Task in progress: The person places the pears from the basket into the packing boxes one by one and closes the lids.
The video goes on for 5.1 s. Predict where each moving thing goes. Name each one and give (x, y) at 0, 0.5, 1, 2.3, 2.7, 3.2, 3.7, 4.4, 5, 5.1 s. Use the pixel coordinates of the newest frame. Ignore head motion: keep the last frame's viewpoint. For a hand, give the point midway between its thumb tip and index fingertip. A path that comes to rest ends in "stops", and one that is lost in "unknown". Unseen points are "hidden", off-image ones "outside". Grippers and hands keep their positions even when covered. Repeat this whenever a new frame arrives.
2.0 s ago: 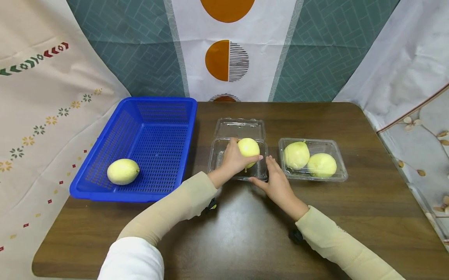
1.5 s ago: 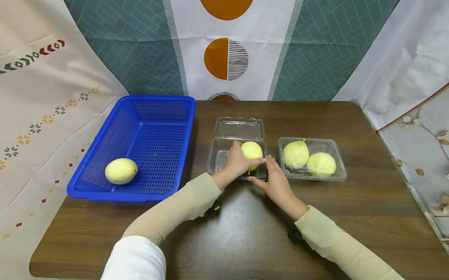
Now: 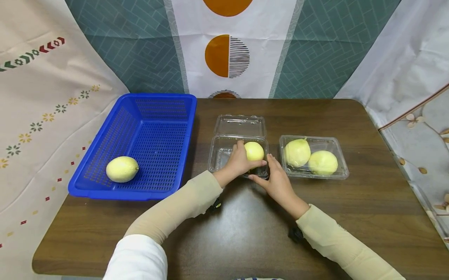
left hand: (252, 151) (250, 140) (236, 127) (185, 132) (168, 132) (150, 143) (136, 152) (130, 166) (125, 171) (125, 171)

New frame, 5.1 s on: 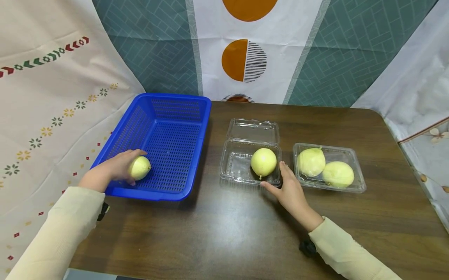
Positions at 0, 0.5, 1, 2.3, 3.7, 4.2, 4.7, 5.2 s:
yellow pear: (138, 167) (139, 167) (140, 167) (145, 155) (173, 143) (185, 138) (205, 138) (220, 144)
left hand: (138, 170) (137, 171) (139, 169) (142, 156) (171, 143) (183, 136) (202, 136) (218, 143)

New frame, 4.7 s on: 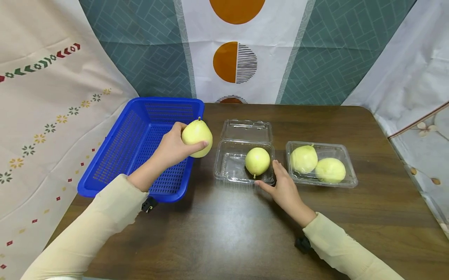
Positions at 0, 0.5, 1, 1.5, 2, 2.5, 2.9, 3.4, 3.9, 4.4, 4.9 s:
yellow pear: (197, 138) (213, 144) (223, 150) (232, 152) (236, 156) (236, 158) (236, 162) (235, 163) stops
left hand: (195, 137) (211, 143) (222, 150) (230, 151) (235, 155) (235, 154) (237, 161) (238, 163) (237, 160) (238, 145) (227, 123)

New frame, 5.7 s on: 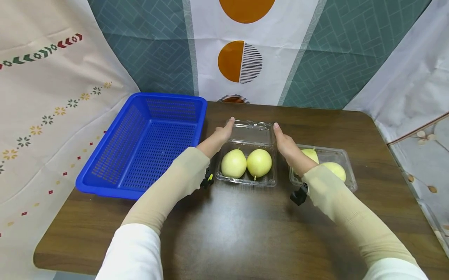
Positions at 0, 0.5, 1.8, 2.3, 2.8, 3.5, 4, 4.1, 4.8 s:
right hand: (275, 128) (274, 127) (280, 119) (281, 119) (283, 121) (283, 125) (284, 129) (285, 130) (283, 145)

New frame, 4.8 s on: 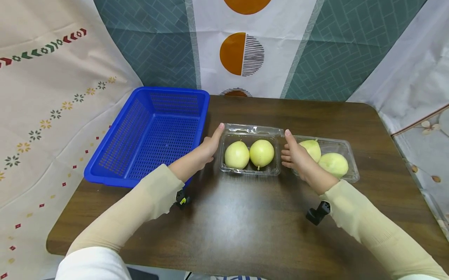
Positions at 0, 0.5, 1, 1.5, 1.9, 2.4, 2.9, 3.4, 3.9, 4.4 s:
left hand: (213, 131) (216, 140) (217, 146) (220, 156) (219, 157) (220, 161) (221, 163) (221, 166) stops
right hand: (284, 137) (283, 145) (282, 152) (279, 160) (278, 162) (276, 166) (274, 168) (272, 170) stops

